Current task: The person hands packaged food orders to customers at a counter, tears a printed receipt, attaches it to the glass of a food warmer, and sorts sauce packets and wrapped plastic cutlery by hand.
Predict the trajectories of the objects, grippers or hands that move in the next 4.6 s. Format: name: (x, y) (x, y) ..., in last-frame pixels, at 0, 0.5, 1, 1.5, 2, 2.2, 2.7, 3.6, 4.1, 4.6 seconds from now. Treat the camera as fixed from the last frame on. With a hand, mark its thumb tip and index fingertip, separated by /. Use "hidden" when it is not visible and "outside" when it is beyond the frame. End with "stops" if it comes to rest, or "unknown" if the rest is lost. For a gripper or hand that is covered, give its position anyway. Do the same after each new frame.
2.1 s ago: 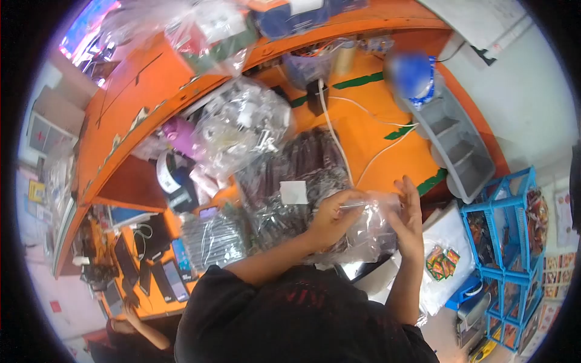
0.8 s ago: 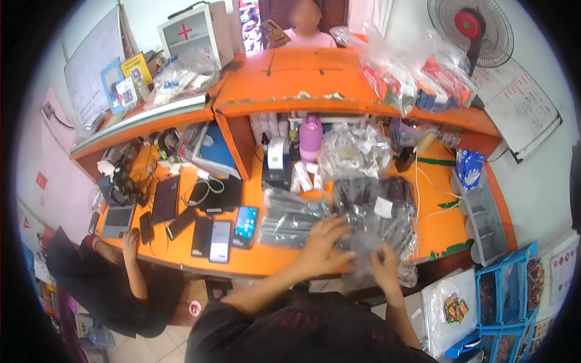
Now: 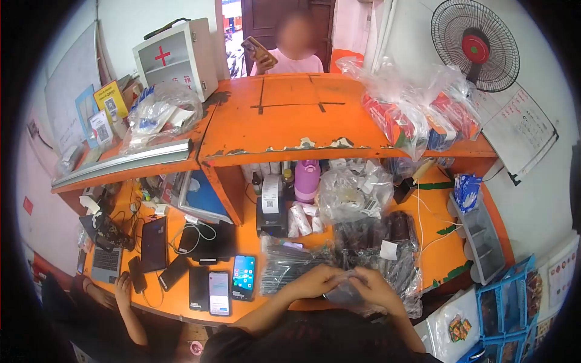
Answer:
small clear plastic bag: (345, 290) (315, 171) (302, 179) (318, 174) (324, 173) (324, 171) (341, 186) (331, 177) (385, 258) (366, 262)
bagged red, white and green food box: (397, 120) (395, 122) (393, 161) (384, 208) (453, 240) (444, 230) (429, 156) (409, 134) stops
bagged blue and orange food box: (438, 127) (438, 127) (438, 127) (438, 127) (438, 127) (438, 127) (436, 131) (434, 139) (435, 210) (403, 236)
left hand: (343, 280)/(344, 281) (297, 171)/(298, 166) (294, 169)/(294, 162) (302, 168)/(301, 161) (306, 169)/(304, 162) (303, 167)/(300, 162) (319, 182)/(315, 181) (308, 170)/(307, 162) (374, 233)/(382, 239) (365, 247)/(372, 251)
right hand: (352, 282)/(352, 279) (406, 108)/(418, 106) (397, 189)/(390, 171) (391, 243)/(386, 231) (452, 240)/(461, 229) (444, 232)/(451, 222) (415, 155)/(425, 126) (436, 120)/(438, 114) (460, 239)/(462, 230) (417, 265)/(416, 259)

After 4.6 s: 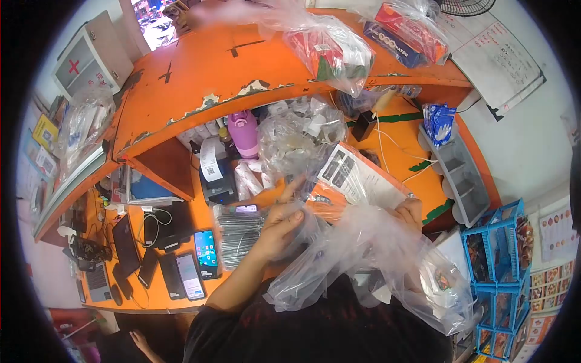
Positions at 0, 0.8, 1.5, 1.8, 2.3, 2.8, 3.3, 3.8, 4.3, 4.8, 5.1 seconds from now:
small clear plastic bag: (307, 231) (221, 230) (283, 248) (425, 212) (478, 303) (478, 332) (499, 317) (476, 251) (429, 144) (429, 137) (439, 145)
bagged blue and orange food box: (356, 189) (190, 31) hidden hidden hidden hidden hidden hidden hidden hidden hidden
blue disposable glove packets: (438, 123) (438, 123) (438, 123) (438, 123) (438, 123) (438, 123) (438, 123) (438, 123) (441, 121) (450, 127) (440, 124)
folded translucent plastic gloves: hidden hidden hidden hidden hidden hidden hidden hidden hidden (431, 120) (443, 108)
left hand: (302, 214)/(314, 215) (189, 227)/(206, 219) (285, 240)/(282, 236) (198, 182)/(199, 183) (332, 216)/(332, 218) (448, 216)/(452, 209) (417, 272)/(421, 269) (429, 210)/(427, 216) (428, 103)/(432, 115) (425, 115)/(424, 114) (440, 101)/(438, 102)
right hand: (380, 225)/(378, 216) (179, 27)/(186, 15) (290, 248)/(284, 244) (431, 215)/(430, 211) (481, 311)/(488, 307) (476, 342)/(479, 339) (510, 310)/(496, 318) (488, 238)/(476, 244) (434, 140)/(434, 138) (435, 137)/(436, 135) (446, 147)/(445, 145)

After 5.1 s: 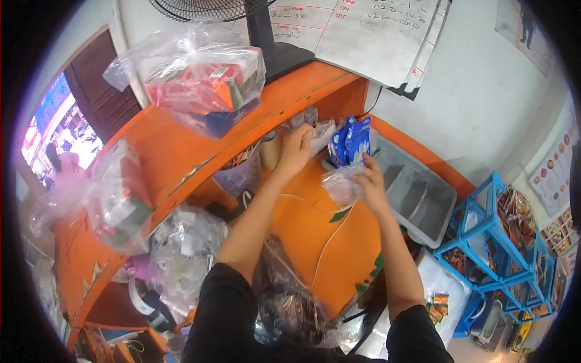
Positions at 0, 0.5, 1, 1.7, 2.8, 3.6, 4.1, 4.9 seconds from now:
small clear plastic bag: (343, 184) (272, 333) (280, 354) (268, 318) outside outside (298, 252) (336, 144)
folded translucent plastic gloves: (320, 138) (235, 331) (231, 325) (241, 348) outside outside (297, 259) (335, 142)
left hand: (310, 132)/(310, 135) (249, 294)/(244, 290) (265, 322)/(254, 320) (251, 329)/(251, 330) outside/(235, 360) outside (297, 261)/(298, 238) (332, 147)/(327, 135)
right hand: (355, 181)/(352, 179) (267, 328)/(263, 324) (287, 350)/(284, 345) (272, 322)/(265, 312) outside outside (374, 204)/(372, 198) (345, 148)/(359, 146)

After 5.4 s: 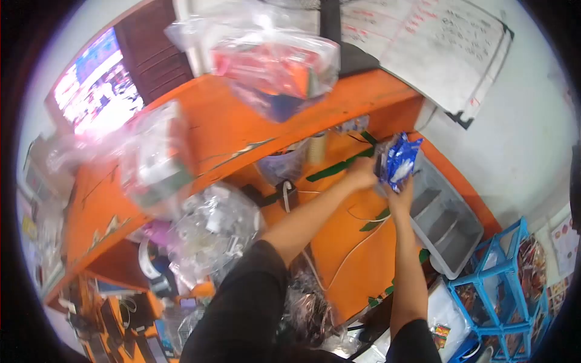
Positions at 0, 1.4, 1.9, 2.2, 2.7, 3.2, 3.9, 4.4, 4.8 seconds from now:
long printed receipt with QR code: (148, 261) (147, 261) (133, 318) (87, 310) (116, 276) (138, 341) (88, 326) (83, 309) (90, 318)
torn receipt copy: hidden hidden hidden hidden hidden (44, 263) (69, 315) (68, 295) (69, 298)
left hand: (378, 178)/(377, 161) (141, 361)/(145, 358) (135, 306)/(151, 303) (52, 256)/(52, 237) (107, 193)/(100, 185) (65, 250)/(62, 237) (65, 281)/(57, 272) stops
right hand: (384, 182)/(404, 171) (162, 264)/(164, 258) (151, 319)/(153, 317) (147, 312)/(149, 311) (147, 285)/(151, 286) (159, 331)/(153, 326) (95, 318)/(96, 315) (100, 288)/(99, 285) (110, 297)/(107, 289)

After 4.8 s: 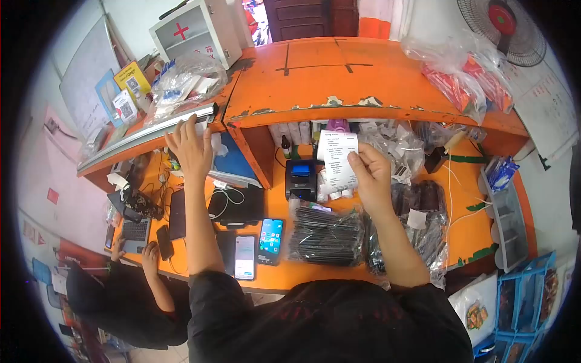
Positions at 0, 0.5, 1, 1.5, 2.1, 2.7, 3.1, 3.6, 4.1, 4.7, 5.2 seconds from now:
long printed receipt with QR code: (339, 161) (432, 227) hidden hidden hidden hidden hidden hidden hidden hidden hidden
torn receipt copy: (218, 145) (204, 141) stops
left hand: (204, 128)/(196, 118) (452, 202)/(467, 195) unknown
right hand: (351, 155)/(345, 147) (426, 261)/(450, 247) unknown

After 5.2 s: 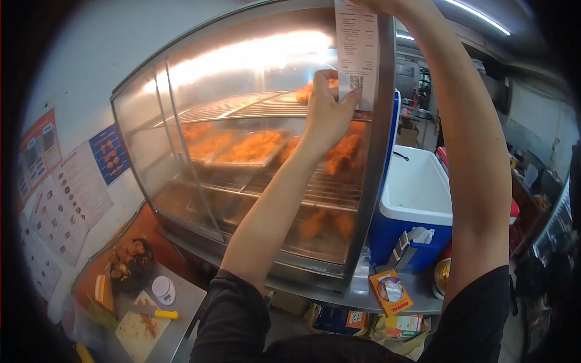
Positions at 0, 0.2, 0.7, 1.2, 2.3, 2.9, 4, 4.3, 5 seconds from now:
long printed receipt with QR code: (357, 47) (364, 48) (382, 48) hidden hidden hidden hidden hidden hidden
left hand: (362, 89)/(342, 77) (353, 123)/(332, 107) (226, 341)/(208, 313) unknown
right hand: outside outside (258, 301)/(262, 289) unknown

